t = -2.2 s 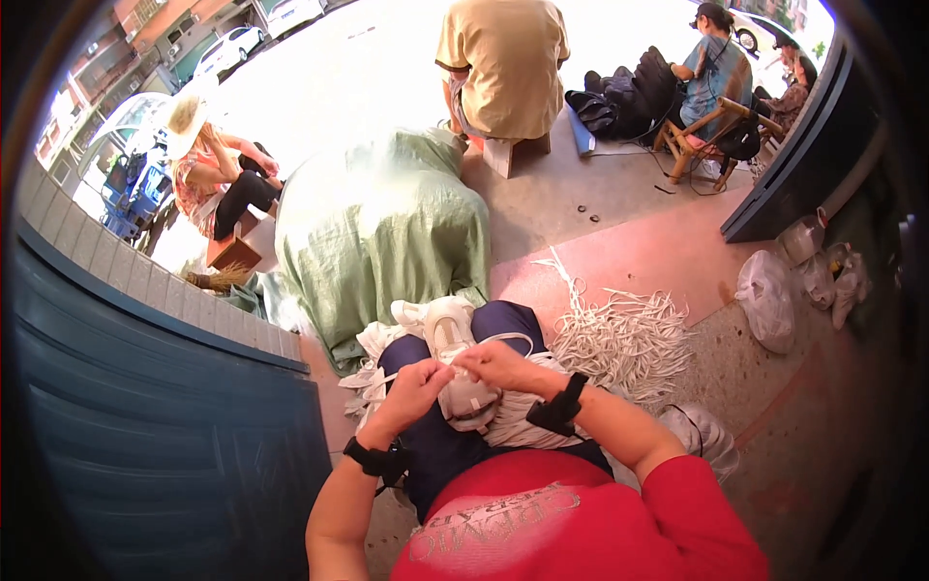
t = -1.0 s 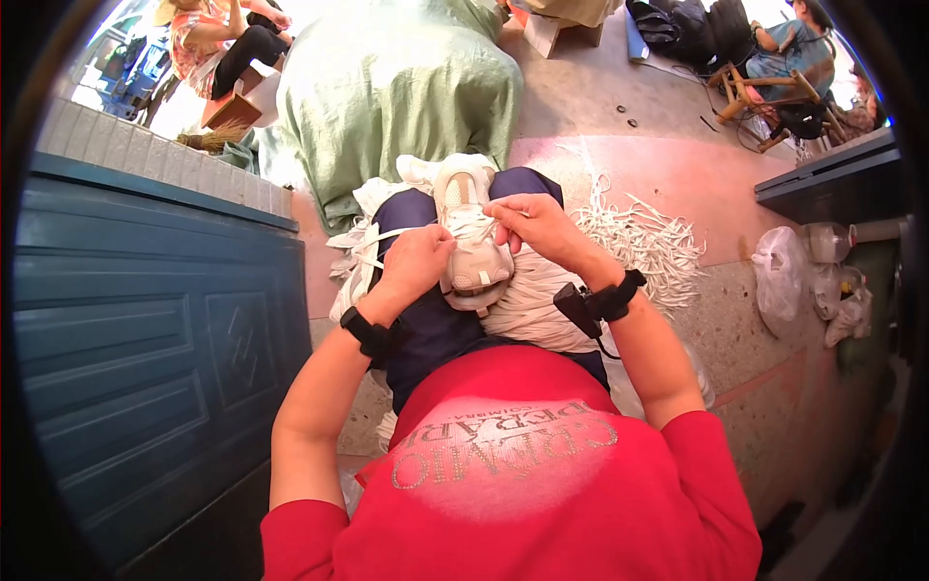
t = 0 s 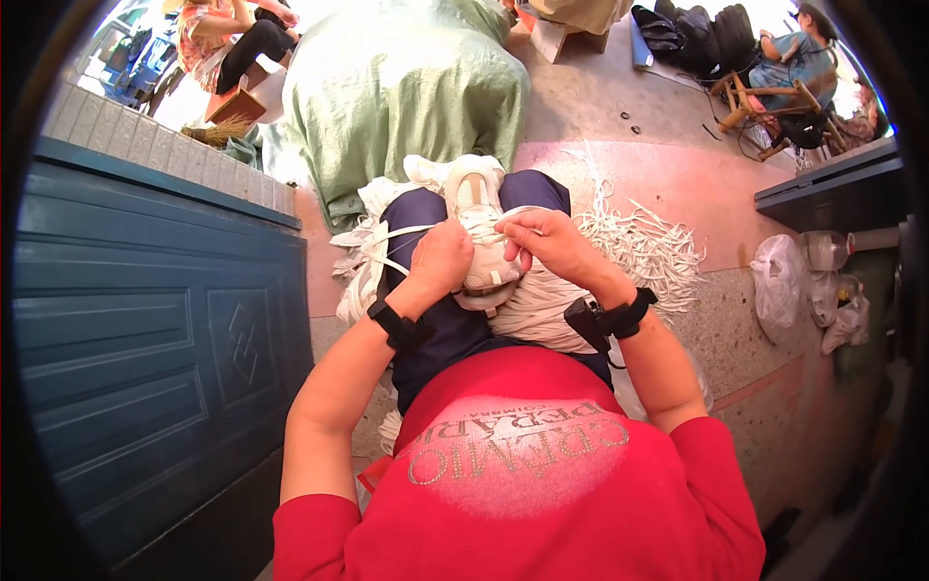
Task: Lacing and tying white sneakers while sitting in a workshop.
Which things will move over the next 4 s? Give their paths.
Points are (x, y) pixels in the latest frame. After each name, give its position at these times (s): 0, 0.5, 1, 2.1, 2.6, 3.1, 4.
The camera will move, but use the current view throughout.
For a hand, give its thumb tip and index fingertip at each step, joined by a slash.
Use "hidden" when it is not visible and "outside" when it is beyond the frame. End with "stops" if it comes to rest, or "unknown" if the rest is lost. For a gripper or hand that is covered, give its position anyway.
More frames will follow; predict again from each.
left hand: (465, 236)/(457, 238) (476, 243)/(472, 249) (491, 241)/(478, 244) (481, 249)/(470, 253) (481, 238)/(470, 241) (480, 240)/(467, 244) (252, 193)/(258, 193)
right hand: (505, 227)/(497, 238) (484, 227)/(474, 236) (485, 201)/(475, 200) (493, 252)/(482, 230) (529, 214)/(530, 201) (490, 246)/(492, 235) (676, 209)/(673, 206)

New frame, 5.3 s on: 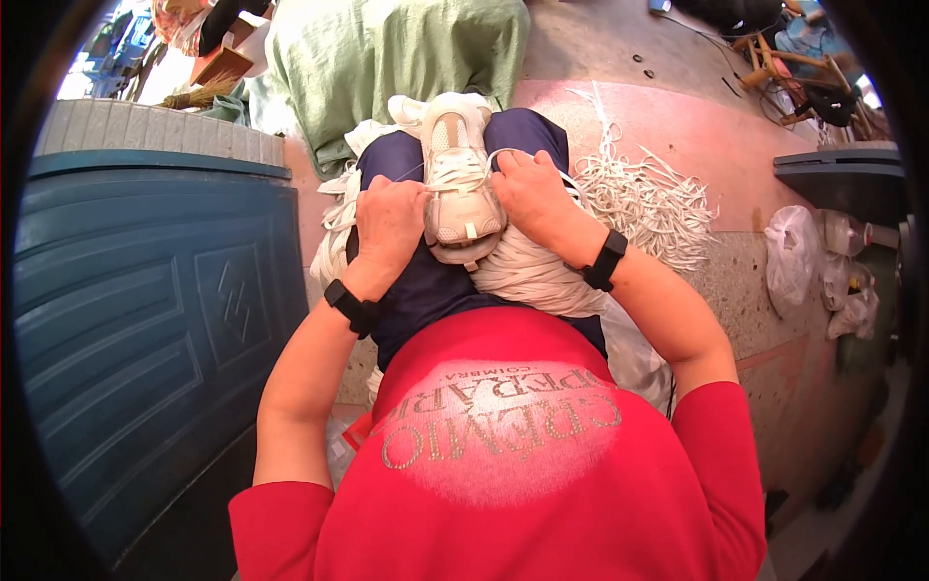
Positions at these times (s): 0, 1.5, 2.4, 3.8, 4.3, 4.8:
white sneaker upper with mesh tongue: (462, 186) (456, 194) (467, 182) (457, 184) (453, 157) (461, 184)
flat white shoelace: (460, 176) (466, 166) (464, 177) (449, 181) (541, 196) (453, 184)
left hand: (427, 198)/(425, 199) (474, 136)/(471, 114) (441, 145)/(443, 136) (386, 176)/(390, 168) (519, 193)/(534, 180) (173, 168)/(182, 166)

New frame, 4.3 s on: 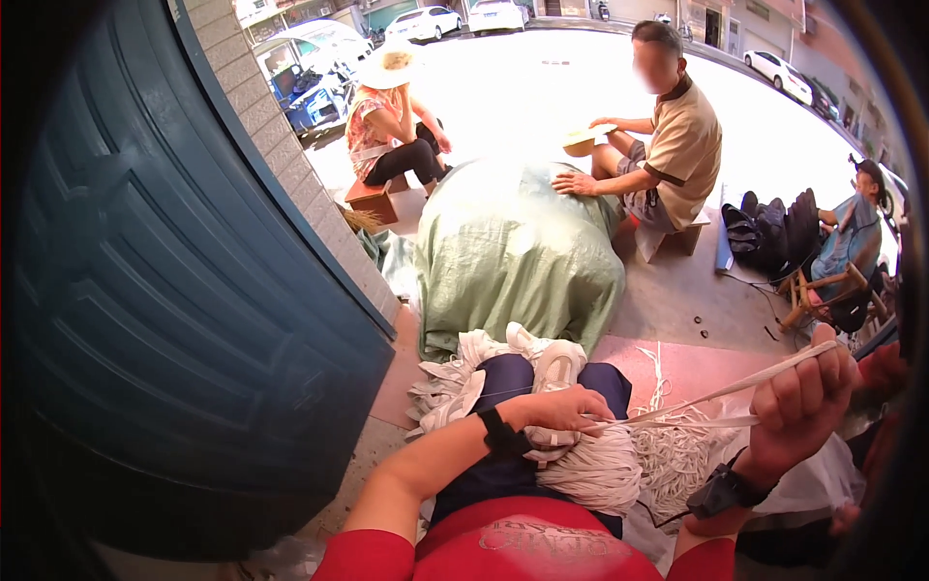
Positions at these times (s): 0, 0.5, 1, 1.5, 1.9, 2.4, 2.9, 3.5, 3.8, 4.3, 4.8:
white sneaker upper with mesh tongue: (556, 389) (553, 410) (553, 410) (553, 410) (551, 410) (553, 407) (553, 407) (546, 402) (559, 395) (556, 377) (561, 404)
flat white shoelace: (617, 421) (566, 406) (555, 409) (550, 404) (550, 405) (552, 401) (551, 407) (546, 399) (557, 395) (555, 383) (564, 399)
left hand: (592, 423)/(604, 417) (350, 283)/(360, 289) (527, 412)/(529, 417) (508, 415)/(506, 417) (516, 414)/(512, 414) (523, 413)/(518, 415) (525, 426)/(518, 425) (537, 414)/(530, 412) (543, 409)/(536, 408) (540, 398)/(542, 391) (566, 399)/(564, 397)
right hand: (848, 348)/(828, 383) (792, 369)/(787, 382) (580, 438)/(577, 439) (586, 420)/(584, 419) (586, 425)/(582, 420) (577, 420)/(577, 417) (565, 432)/(574, 430) (558, 423)/(558, 420) (557, 426)/(560, 425) (553, 421)/(558, 421) (566, 421)/(568, 413)

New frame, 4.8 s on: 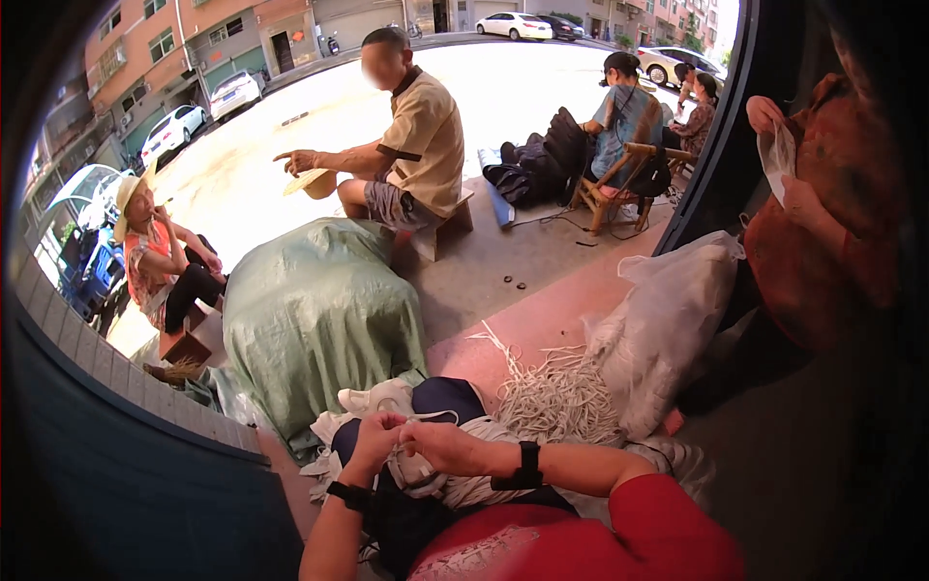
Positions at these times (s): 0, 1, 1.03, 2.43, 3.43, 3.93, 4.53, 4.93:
left hand: (409, 424)/(407, 423) (379, 447)/(375, 443) (380, 443)/(375, 441) (365, 454)/(367, 448) (232, 406)/(237, 404) (390, 457)/(393, 457) (380, 468)/(381, 471) (384, 471)/(384, 469)
right hand: (411, 445)/(408, 439) (406, 437)/(405, 423) (415, 445)/(411, 432) (418, 466)/(421, 462) (525, 295)/(529, 307) (445, 429)/(447, 431) (436, 435)/(441, 434) (439, 436)/(444, 433)

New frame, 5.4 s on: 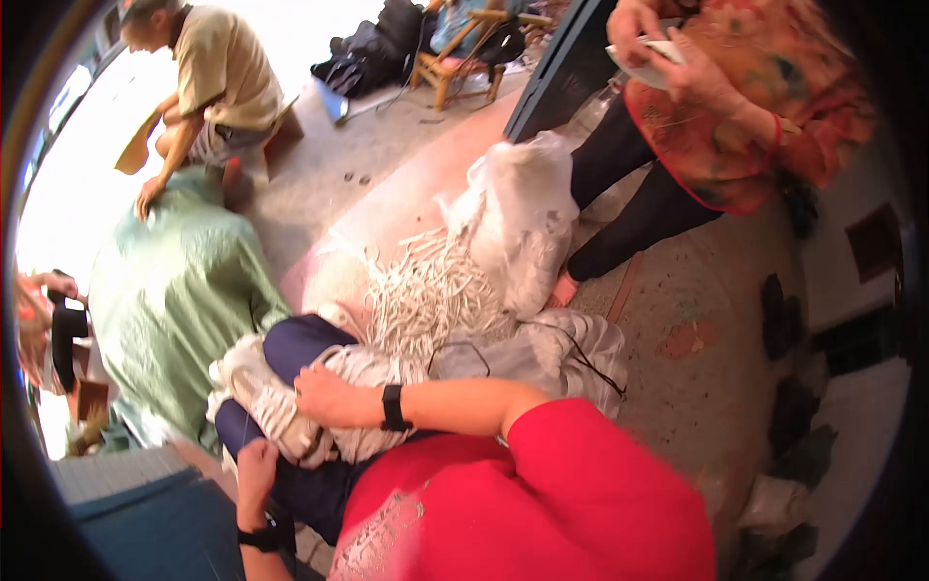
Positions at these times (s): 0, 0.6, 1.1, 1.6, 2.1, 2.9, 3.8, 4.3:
flat white shoelace: (276, 405) (270, 398) (266, 398) (278, 397) (289, 396) (288, 390) (276, 401) (276, 401)
white sneaker upper with grey stripes: (649, 58) (649, 58) (649, 58) (649, 58) (639, 120) (642, 114) (453, 219) (363, 364)
left hand: (272, 446)/(270, 455) (277, 442)/(275, 444) (280, 446)/(277, 443) (249, 413)/(244, 407) (267, 401)/(265, 399) (280, 404)/(278, 400) (401, 287)/(400, 258) (353, 327)/(366, 312)
right hand: (310, 409)/(314, 406) (305, 418)/(307, 415) (300, 420)/(305, 411) (341, 239)/(360, 187) (616, 108)/(633, 84) (613, 93)/(612, 79) (401, 286)/(388, 244) (376, 314)/(371, 291)

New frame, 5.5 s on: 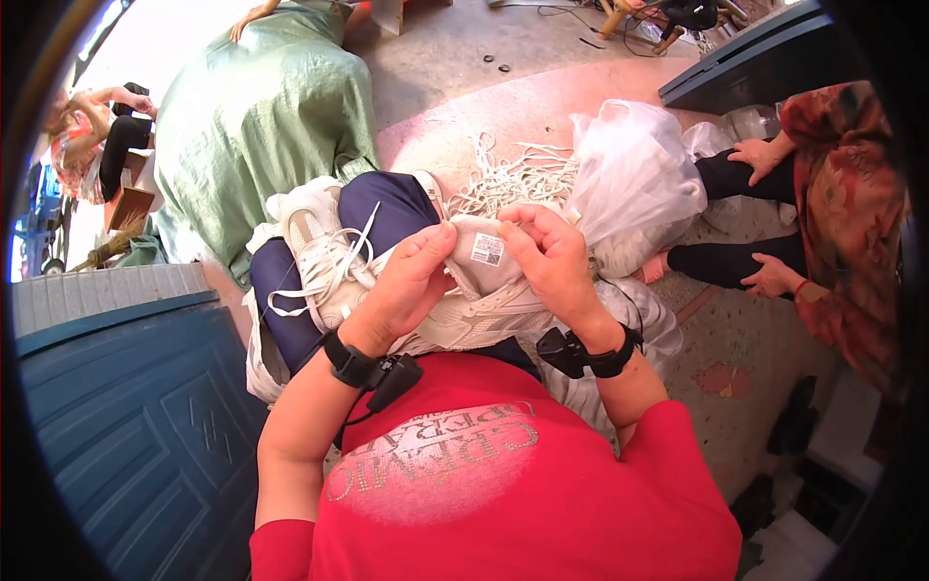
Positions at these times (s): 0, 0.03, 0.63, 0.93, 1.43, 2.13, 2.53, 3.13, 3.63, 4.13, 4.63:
white sneaker upper with grey stripes: (486, 283) (486, 283) (488, 286) (489, 285) (490, 287) (490, 284) (491, 288) (562, 246) (686, 181) (671, 195) (710, 204)
left hand: (447, 226)/(479, 231) (447, 226)/(479, 232) (445, 226)/(474, 231) (446, 227)/(474, 229) (448, 227)/(475, 229) (444, 223)/(471, 225) (446, 221)/(474, 224) (421, 228)/(439, 225) (286, 249)/(294, 247) (273, 254)/(278, 261) (283, 247)/(285, 254)
right hand: (504, 233)/(498, 222) (504, 232)/(498, 222) (502, 237)/(498, 221) (504, 235)/(499, 221) (504, 240)/(499, 223) (502, 241)/(497, 219) (500, 253)/(502, 212) (583, 200)/(597, 188) (735, 186)/(730, 185) (695, 180)/(697, 177) (740, 201)/(738, 196)

